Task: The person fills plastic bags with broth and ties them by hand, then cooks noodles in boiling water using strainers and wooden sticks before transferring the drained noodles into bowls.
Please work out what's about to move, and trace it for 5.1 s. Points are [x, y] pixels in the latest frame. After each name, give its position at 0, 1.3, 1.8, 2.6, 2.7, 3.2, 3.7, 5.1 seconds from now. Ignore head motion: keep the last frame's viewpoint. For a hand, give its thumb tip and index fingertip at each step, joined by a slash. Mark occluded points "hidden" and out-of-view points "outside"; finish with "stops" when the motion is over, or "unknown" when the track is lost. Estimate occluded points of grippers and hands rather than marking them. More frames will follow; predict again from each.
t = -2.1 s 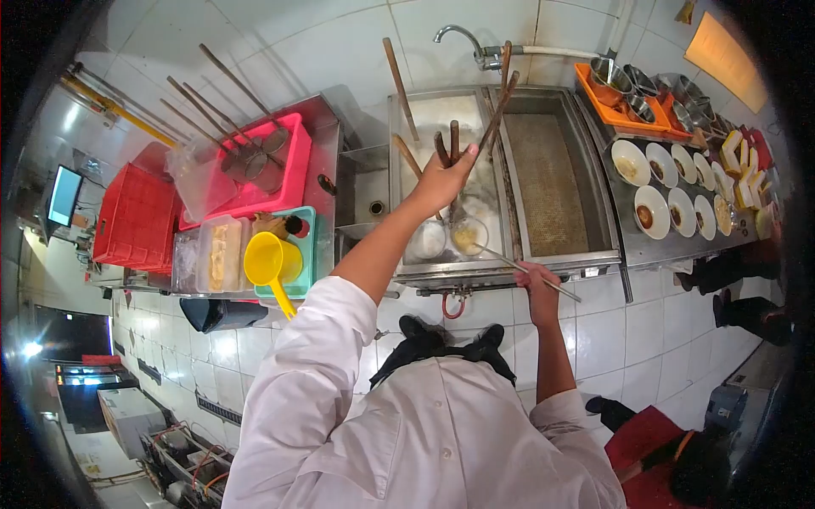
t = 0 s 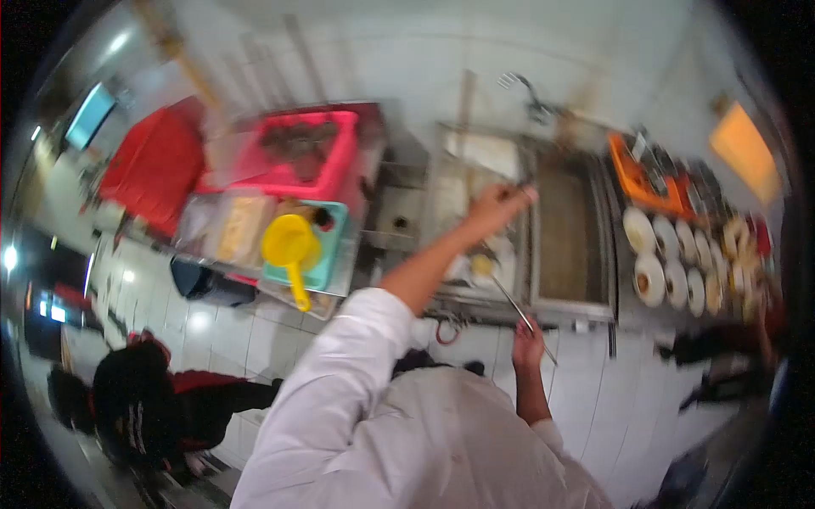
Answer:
long metal chopsticks: [522, 318] [535, 291] [529, 289] [521, 309] [525, 309] [551, 291] [560, 288] [515, 283]
left hand: [534, 192]/[519, 202] [524, 175]/[508, 199] [524, 174]/[505, 197] [527, 178]/[509, 200] [528, 177]/[510, 199] [523, 170]/[507, 192] [523, 171]/[505, 191] [533, 223]/[516, 222]
right hand: [534, 322]/[528, 316] [559, 302]/[547, 296] [529, 282]/[524, 279] [538, 319]/[529, 313] [545, 318]/[536, 312] [579, 307]/[568, 300] [586, 301]/[575, 296] [508, 278]/[503, 280]

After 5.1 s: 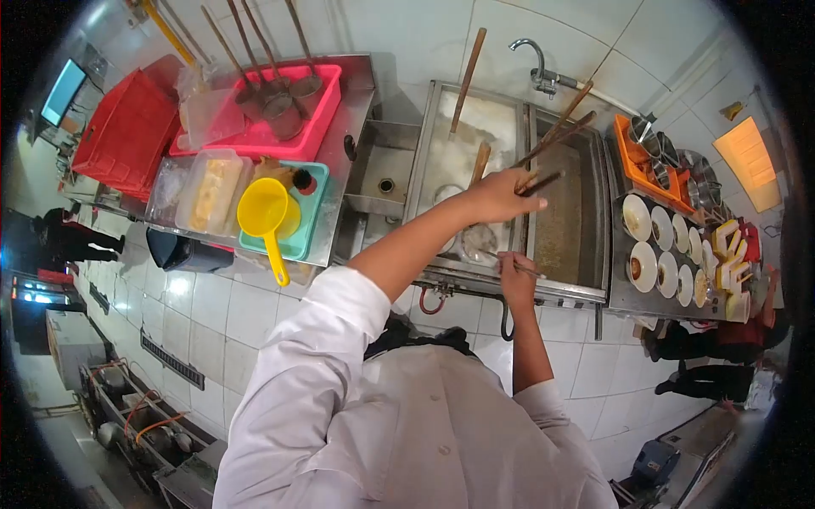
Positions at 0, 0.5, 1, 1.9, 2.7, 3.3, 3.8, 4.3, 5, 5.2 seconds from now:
long metal chopsticks: [512, 262] [520, 264] [533, 280] [532, 280] [551, 304] [518, 281] [519, 297] [538, 288] [555, 279] [556, 279]
pair of wooden-handled noodle strainers: [494, 211] [477, 225] [470, 208] [478, 223] [491, 261] [488, 237] [505, 211] [481, 203] [467, 199] [465, 201]
left hand: [545, 205]/[525, 201] [456, 151]/[459, 145] [471, 197]/[469, 190] [524, 218]/[511, 219] [529, 260]/[505, 258] [525, 225]/[500, 239] [542, 143]/[513, 175] [536, 139]/[510, 173] stops
right hand: [506, 256]/[500, 257] [524, 263]/[518, 259] [537, 274]/[528, 272] [537, 276]/[527, 273] [561, 305]/[551, 299] [517, 276]/[510, 274] [537, 306]/[526, 299] [561, 300]/[549, 293] [579, 298]/[570, 290] [579, 296]/[570, 288]

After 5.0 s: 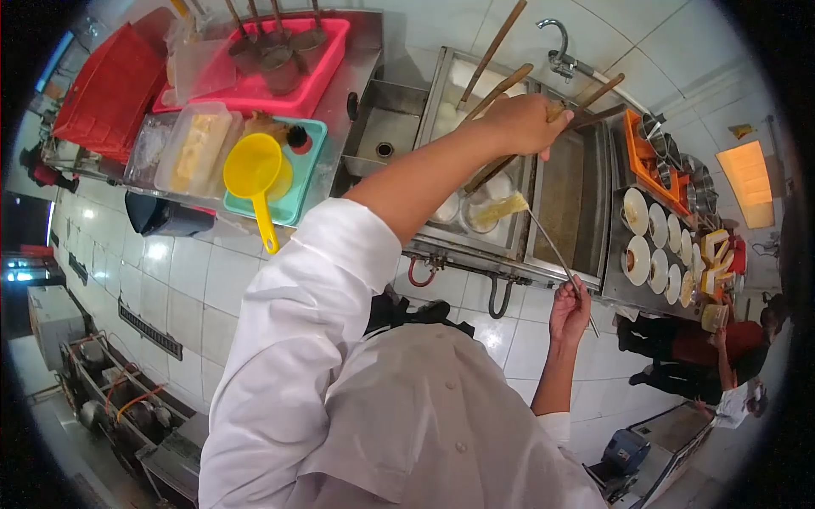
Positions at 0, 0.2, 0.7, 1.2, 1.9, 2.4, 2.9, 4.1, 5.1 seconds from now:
long metal chopsticks: [562, 263] [562, 264] [515, 256] [524, 272] [570, 260] [578, 256] [583, 255] [530, 248] [477, 244]
pair of wooden-handled noodle strainers: [490, 172] [487, 173] [492, 178] [494, 177] [490, 176] [485, 180] [483, 182] [484, 183] [503, 184]
left hand: [572, 122]/[540, 148] [573, 125]/[541, 153] [579, 137]/[548, 163] [573, 132]/[541, 150] [568, 126]/[543, 139] [572, 126]/[547, 136] [572, 128]/[549, 137] [573, 134]/[549, 150] [565, 167]/[534, 176]
right hand: [584, 286]/[576, 277] [584, 284]/[575, 274] [523, 252]/[512, 251] [540, 281]/[532, 274] [592, 282]/[582, 272] [602, 281]/[591, 273] [605, 280]/[595, 271] [549, 251]/[539, 249] [468, 231]/[463, 232]

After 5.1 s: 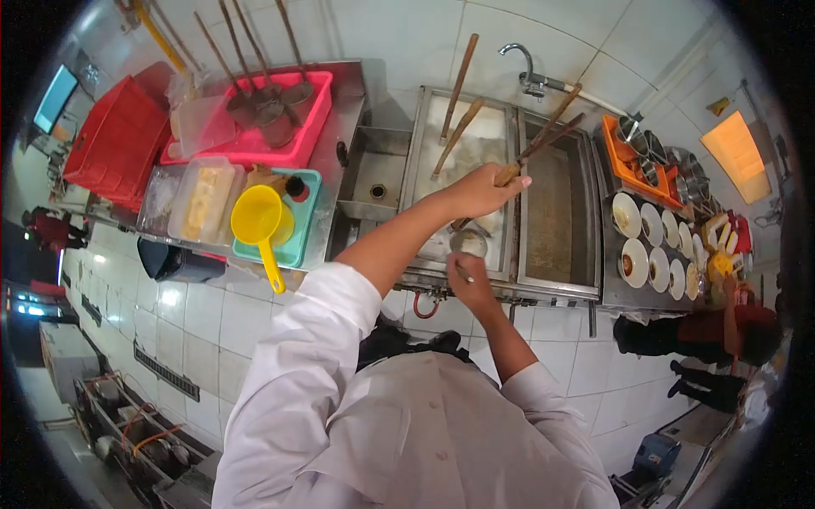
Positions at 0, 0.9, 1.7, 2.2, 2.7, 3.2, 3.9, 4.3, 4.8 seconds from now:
long metal chopsticks: [463, 270] [523, 229] [527, 212] [470, 191] [519, 208] [597, 267] [620, 296] [620, 302] [652, 309]
pair of wooden-handled noodle strainers: [474, 211] [444, 239] [445, 256] [456, 255] [474, 228] [470, 241] [500, 251] [508, 250] [617, 229]
left hand: [529, 186]/[502, 199] [484, 219]/[455, 242] [482, 248]/[459, 263] [493, 257]/[469, 263] [512, 206]/[497, 216] [558, 238]/[514, 239] [612, 287]/[564, 282] [619, 279]/[573, 273] [709, 260]/[675, 249]
right hand: [453, 258]/[450, 261] [518, 220]/[514, 217] [526, 206]/[520, 211] [457, 186]/[456, 196] [527, 201]/[513, 204] [618, 282]/[602, 274] [632, 302]/[620, 297] [631, 307]/[619, 301] [664, 326]/[653, 316]

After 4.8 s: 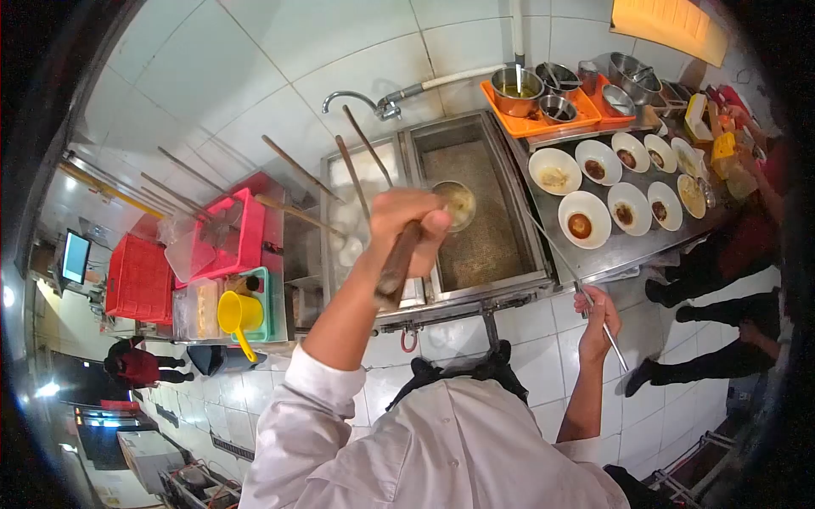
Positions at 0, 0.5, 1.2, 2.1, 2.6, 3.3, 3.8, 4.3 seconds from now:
long metal chopsticks: [576, 280] [548, 269] [520, 235] [479, 253] stops
pair of wooden-handled noodle strainers: [420, 227] [485, 227] [473, 211] [474, 218] stops
left hand: [449, 219]/[417, 231] [511, 205]/[502, 214] [493, 181]/[483, 180] [403, 346]/[406, 350] [406, 328]/[407, 329] [409, 340]/[408, 335] [405, 332]/[405, 328] [403, 331]/[404, 329]
right hand: [602, 296]/[585, 287] [554, 271]/[548, 267] [513, 227]/[513, 230] [471, 246]/[470, 249] [478, 241]/[480, 246] [474, 243]/[475, 248] stops

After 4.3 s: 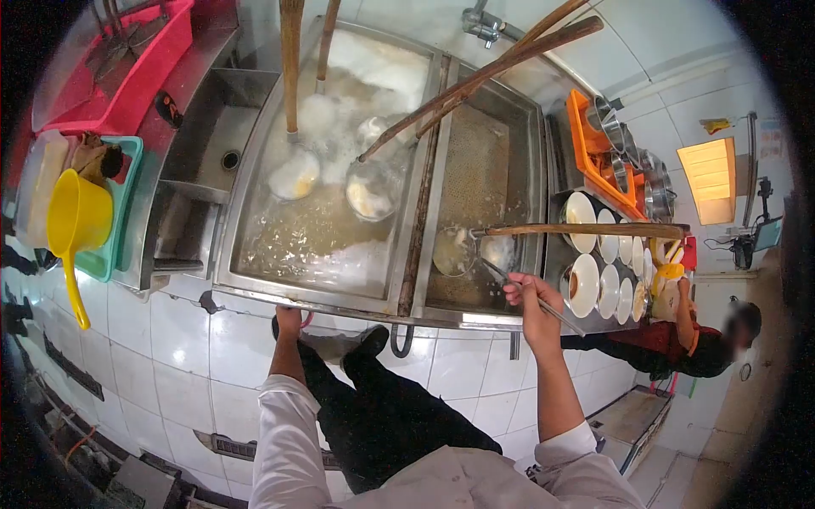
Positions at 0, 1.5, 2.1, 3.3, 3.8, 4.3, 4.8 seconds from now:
long metal chopsticks: [531, 295] [586, 296] [594, 297] [632, 335] [604, 350] [125, 276] [126, 159]
pair of wooden-handled noodle strainers: [520, 233] [520, 233] [520, 233] [541, 243] [551, 225] [604, 241] [603, 233]
left hand: [298, 300]/[299, 296] [376, 379]/[375, 380] [561, 227]/[546, 212] [610, 268]/[610, 261] [622, 240]/[627, 238] [665, 291]/[666, 281] [675, 309]/[681, 297]
right hand: [527, 277]/[511, 277] [545, 268]/[535, 270] [549, 267]/[538, 270] [563, 295]/[549, 294] [547, 291]/[534, 280] [243, 271]/[238, 247] [171, 165]/[177, 160]

